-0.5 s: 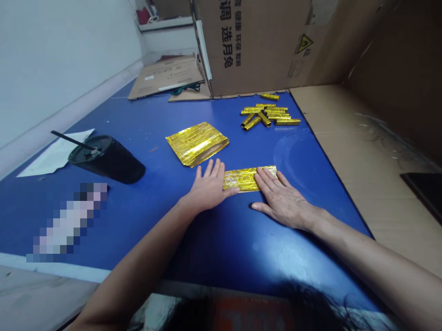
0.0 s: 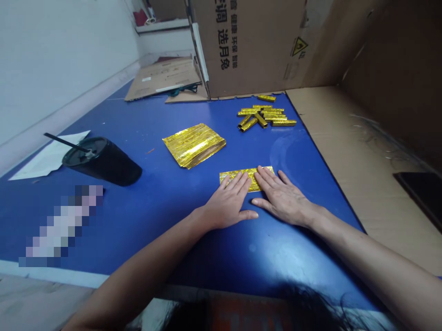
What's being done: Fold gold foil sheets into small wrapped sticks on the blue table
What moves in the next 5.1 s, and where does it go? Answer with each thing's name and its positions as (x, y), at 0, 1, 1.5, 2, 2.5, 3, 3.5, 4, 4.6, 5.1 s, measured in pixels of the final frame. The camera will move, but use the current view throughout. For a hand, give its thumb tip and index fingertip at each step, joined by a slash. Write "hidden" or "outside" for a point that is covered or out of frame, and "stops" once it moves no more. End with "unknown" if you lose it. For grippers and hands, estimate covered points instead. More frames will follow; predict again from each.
gold foil sheet with tan paper backing: (247, 180) (248, 184) (246, 176) (246, 178) (246, 175) (246, 173) (246, 170) (248, 173) stops
left hand: (259, 217)/(251, 181) (249, 198)/(247, 192) (242, 202)/(250, 191) (245, 202)/(249, 193) (246, 200)/(247, 195) (232, 193)/(240, 189) (229, 183)/(231, 185) (229, 184)/(228, 186) (227, 181)/(226, 182) (227, 180)/(225, 180)
right hand: (253, 201)/(256, 173) (269, 178)/(261, 178) (272, 172)/(267, 173) (272, 169)/(273, 158) (259, 206)/(261, 200) (264, 193)/(263, 195) (267, 185)/(263, 188) (268, 183)/(265, 187) (269, 184)/(264, 180) (269, 183)/(265, 180)

